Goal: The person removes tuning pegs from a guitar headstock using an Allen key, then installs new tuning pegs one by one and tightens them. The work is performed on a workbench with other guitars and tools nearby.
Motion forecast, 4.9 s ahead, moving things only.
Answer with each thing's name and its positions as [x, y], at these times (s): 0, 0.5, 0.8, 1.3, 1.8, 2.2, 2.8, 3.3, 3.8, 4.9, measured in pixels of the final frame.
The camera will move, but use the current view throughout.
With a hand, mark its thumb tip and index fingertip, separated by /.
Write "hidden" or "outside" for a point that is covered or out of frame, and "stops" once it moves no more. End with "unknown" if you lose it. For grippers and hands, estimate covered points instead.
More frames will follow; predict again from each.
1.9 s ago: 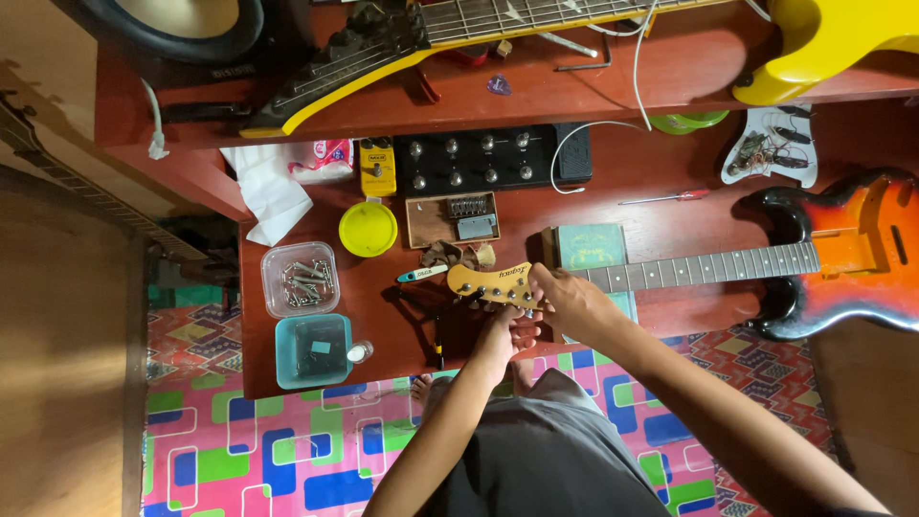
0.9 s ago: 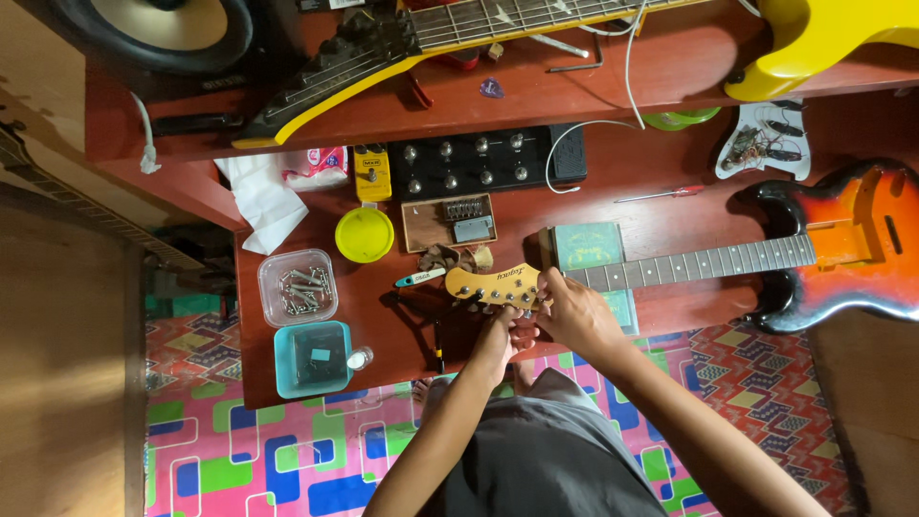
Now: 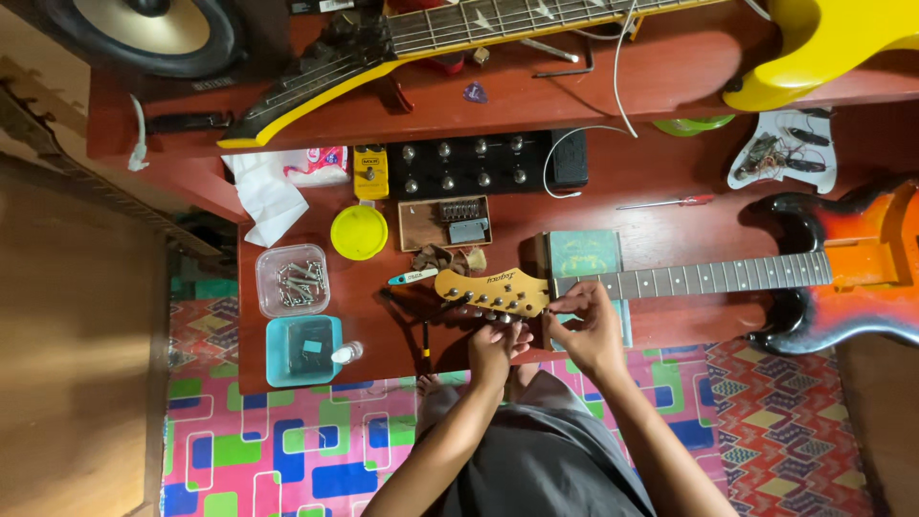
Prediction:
small clear bottle with white cap: [347, 353] [347, 353] [347, 353] [347, 353] [347, 353] [347, 353] [374, 298] [376, 268] stops
chrome tuning peg: [514, 332] [505, 355] [518, 370] [304, 357] [296, 355] [292, 354] stops
small metal tuner bushing with washer: [547, 310] [555, 316] [559, 318] [494, 347] [346, 382] [336, 393] [396, 377] [431, 338] [418, 328] [283, 375]
left hand: [520, 326]/[519, 325] [498, 346]/[506, 350] [508, 345]/[517, 363] [322, 352]/[333, 343] [288, 338]/[290, 346] [306, 357]/[310, 335] [368, 306]/[365, 304] [373, 274]/[373, 258] [416, 336]/[411, 324] [286, 369]/[296, 358]
right hand: [549, 319]/[572, 294] [566, 319]/[577, 297] [568, 319]/[580, 301] [503, 350]/[512, 323] [351, 387]/[375, 365] [332, 402]/[364, 377] [394, 385]/[427, 362] [430, 345]/[452, 320] [419, 340]/[442, 314] [269, 384]/[273, 367]

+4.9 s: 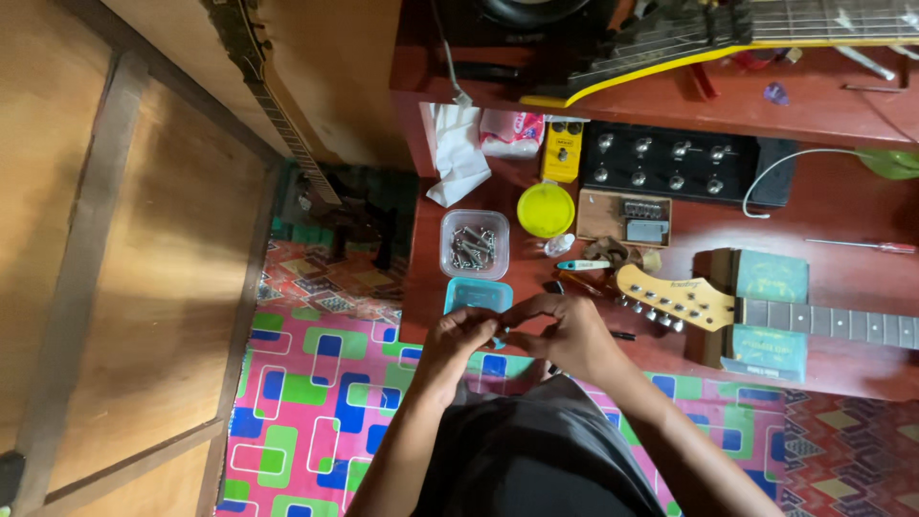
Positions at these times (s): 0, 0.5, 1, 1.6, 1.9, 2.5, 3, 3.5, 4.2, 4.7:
black Y-shaped socket wrench: [563, 299] [563, 299] [563, 299] [563, 299] [578, 334] [566, 316] [762, 296] [744, 298] [750, 315] [783, 313]
small metal tuner bushing with washer: [503, 330] [487, 308] [471, 306] hidden hidden hidden hidden hidden hidden hidden
left hand: [496, 325]/[500, 317] [448, 305]/[439, 301] [440, 323]/[441, 293] [449, 334]/[451, 324] [562, 341]/[550, 327] [559, 302]/[549, 310] [682, 306]/[678, 294] [737, 264]/[728, 262] [758, 339]/[736, 372] [781, 385]/[785, 402]
right hand: [505, 336]/[506, 321] [489, 316]/[492, 309] [480, 312]/[482, 319] [562, 340]/[597, 333] [575, 348]/[586, 331] [599, 338]/[593, 332] [759, 330]/[752, 319] [742, 321]/[742, 325] [787, 239]/[765, 254] [761, 318]/[749, 321]

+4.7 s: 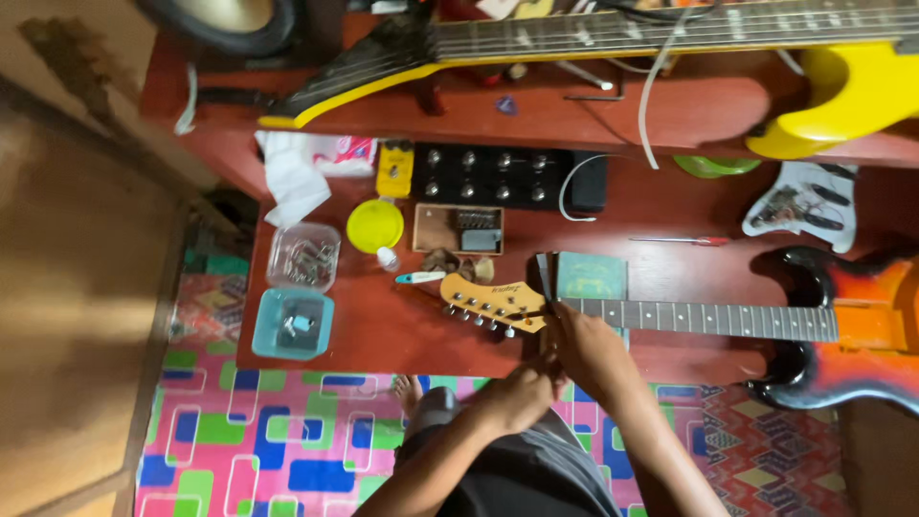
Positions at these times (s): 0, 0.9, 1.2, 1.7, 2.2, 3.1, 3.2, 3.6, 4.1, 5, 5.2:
black Y-shaped socket wrench: [549, 310] [545, 328] [522, 311] [523, 305] [516, 283] [413, 341] [414, 340] [422, 335] [415, 317] [409, 332] [419, 332]
left hand: [552, 380]/[553, 396] [536, 366]/[538, 303] [529, 293]/[533, 273] [517, 308]/[511, 304] [526, 313]/[516, 289] [418, 348]/[422, 339] [421, 346]/[424, 337] [426, 347]/[427, 337] [415, 330]/[414, 321] [407, 350]/[406, 339] [419, 347]/[419, 336]
right hand: [547, 317]/[548, 320] [527, 253]/[531, 241] [507, 253]/[533, 232] [557, 306]/[561, 312] [519, 282]/[513, 279] [514, 327]/[510, 319] [507, 332]/[507, 320] [514, 322]/[520, 305] [514, 322]/[523, 311] [508, 320]/[523, 301] [514, 319]/[519, 303]

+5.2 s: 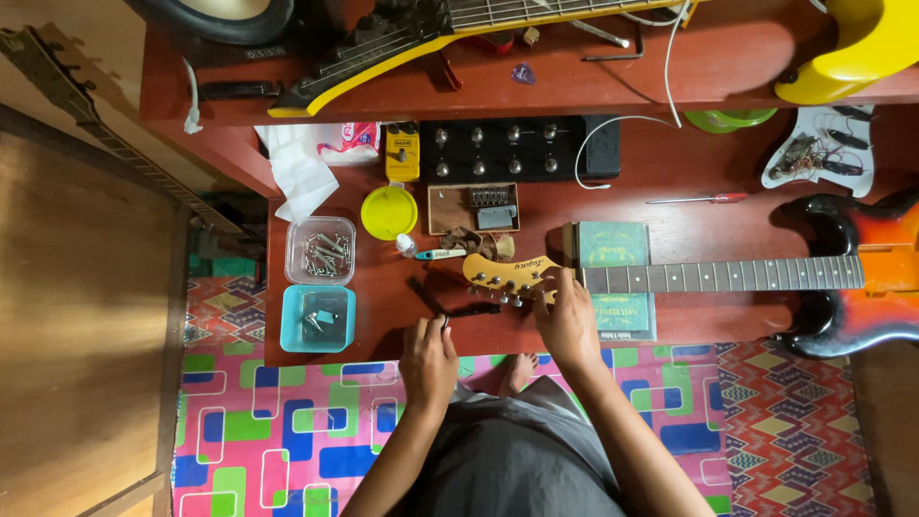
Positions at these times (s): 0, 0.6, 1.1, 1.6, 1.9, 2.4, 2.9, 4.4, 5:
black Y-shaped socket wrench: [444, 316] [457, 303] stops
left hand: [446, 331]/[444, 321] [479, 339]/[476, 326] [535, 314]/[524, 295] [543, 304]/[535, 295] [542, 305]/[542, 304] [526, 301]/[528, 302] stops
right hand: [540, 295]/[544, 279] [569, 309]/[566, 284] [564, 261]/[548, 249] [554, 300]/[549, 289] [542, 305]/[545, 293] [540, 300]/[539, 292] [536, 303]/[545, 289] [540, 306]/[539, 300] [539, 305]/[540, 301]

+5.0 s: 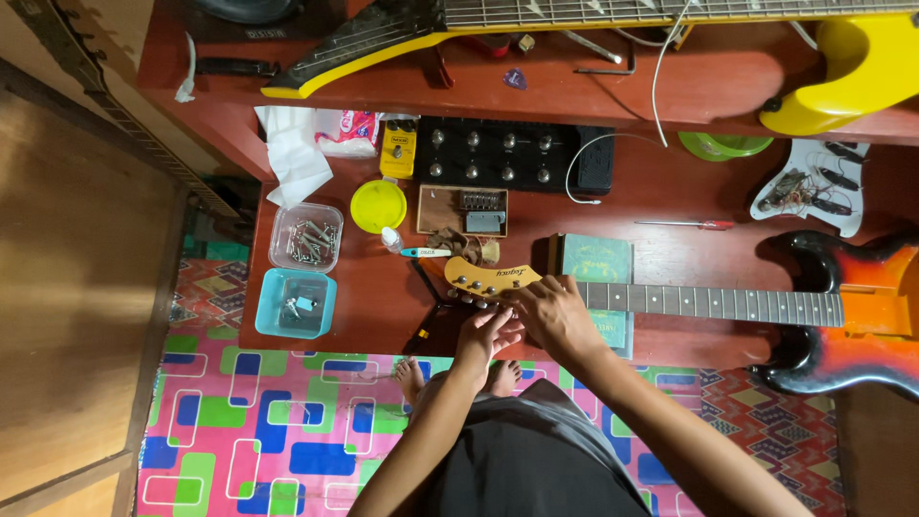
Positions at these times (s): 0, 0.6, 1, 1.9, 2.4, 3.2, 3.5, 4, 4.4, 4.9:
chrome tuning peg: [508, 310] [511, 314] [508, 328] [338, 310] [276, 301] [261, 304] [258, 304] [252, 305] stops
small metal tuner bushing with washer: hidden [518, 293] [542, 316] [342, 303] [288, 288] [280, 288] [250, 284] [263, 300] [290, 291] hidden
left hand: [511, 309]/[510, 313] [515, 313]/[511, 316] [505, 328]/[508, 330] [334, 317]/[335, 305] [271, 297]/[276, 288] [253, 302]/[252, 291] [232, 292]/[235, 279] [268, 300]/[286, 292] [220, 294]/[229, 283] [247, 307]/[245, 290]
right hand: [518, 309]/[520, 306] [523, 311]/[517, 284] [542, 330]/[549, 311] [344, 310]/[351, 296] [290, 296]/[289, 283] [285, 294]/[282, 284] [259, 289]/[280, 282] [252, 305]/[248, 294] [298, 319]/[288, 303] [322, 319]/[319, 307]

